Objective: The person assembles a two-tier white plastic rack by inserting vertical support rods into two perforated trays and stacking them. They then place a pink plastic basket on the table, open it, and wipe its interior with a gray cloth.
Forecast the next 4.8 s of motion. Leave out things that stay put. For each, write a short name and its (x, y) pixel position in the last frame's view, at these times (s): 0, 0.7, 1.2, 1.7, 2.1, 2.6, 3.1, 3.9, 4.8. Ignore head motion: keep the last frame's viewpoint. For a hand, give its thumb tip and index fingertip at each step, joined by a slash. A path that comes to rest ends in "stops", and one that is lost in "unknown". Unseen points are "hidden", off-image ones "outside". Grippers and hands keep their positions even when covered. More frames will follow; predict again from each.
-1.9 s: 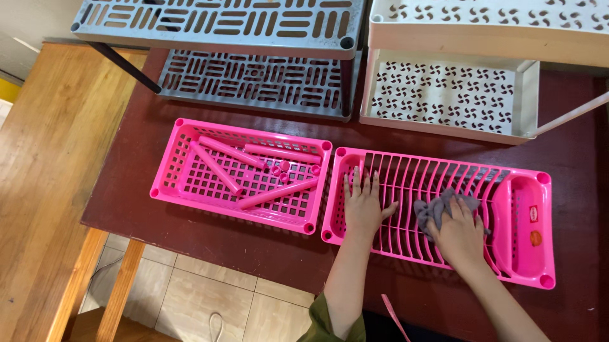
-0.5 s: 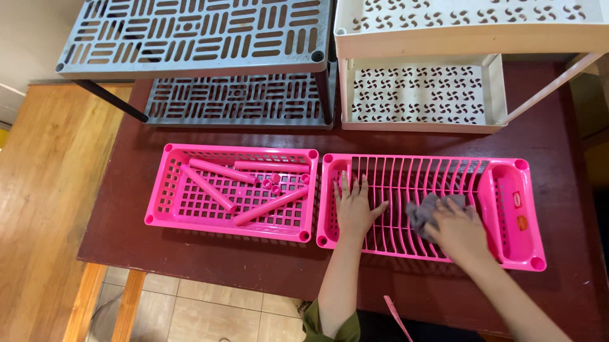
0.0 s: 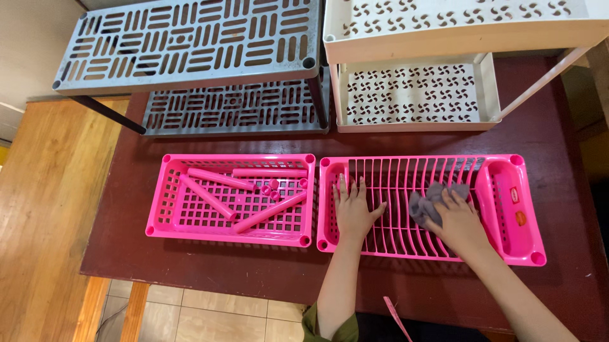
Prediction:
gray cloth: (433, 202) (438, 207) (449, 153) (464, 153) (395, 165) (331, 168) (334, 161) (337, 171) (337, 169)
left hand: (385, 205)/(360, 179) (387, 204)/(369, 170) (389, 208)/(363, 167) (390, 206)/(365, 167) (384, 192)/(359, 162) (334, 182)/(331, 168) (340, 180)/(336, 169) (338, 194)/(336, 185) (338, 189)/(334, 183)
right hand: (425, 219)/(433, 201) (443, 216)/(446, 206) (427, 161)/(433, 148) (460, 171)/(465, 151) (398, 178)/(399, 167) (393, 194)/(390, 170) stops

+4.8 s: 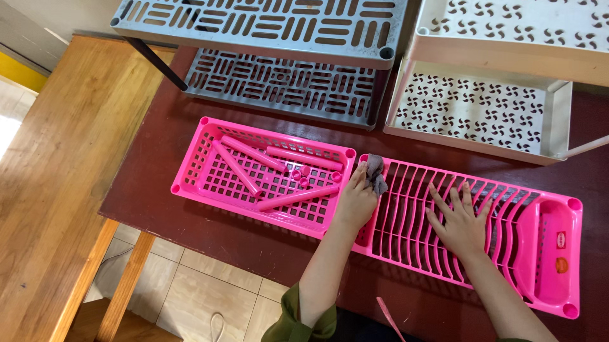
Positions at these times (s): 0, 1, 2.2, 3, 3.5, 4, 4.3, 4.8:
left hand: (372, 194)/(368, 187) (373, 183)/(369, 180) (369, 189)/(373, 182) (374, 187)/(371, 182) (375, 193)/(368, 185) (376, 185)/(370, 177) (375, 190)/(369, 182) (375, 181)/(372, 171)

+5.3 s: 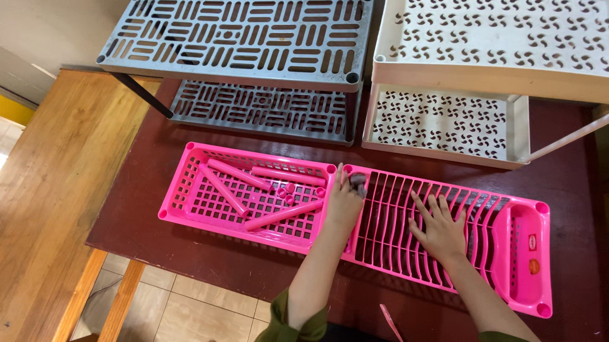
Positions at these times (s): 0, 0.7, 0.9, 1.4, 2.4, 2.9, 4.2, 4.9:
left hand: (359, 194)/(353, 190) (360, 193)/(352, 191) (358, 192)/(353, 189) (359, 194)/(353, 192) (358, 192)/(353, 194) (359, 193)/(353, 194) (356, 204)/(350, 200) (358, 201)/(348, 201)

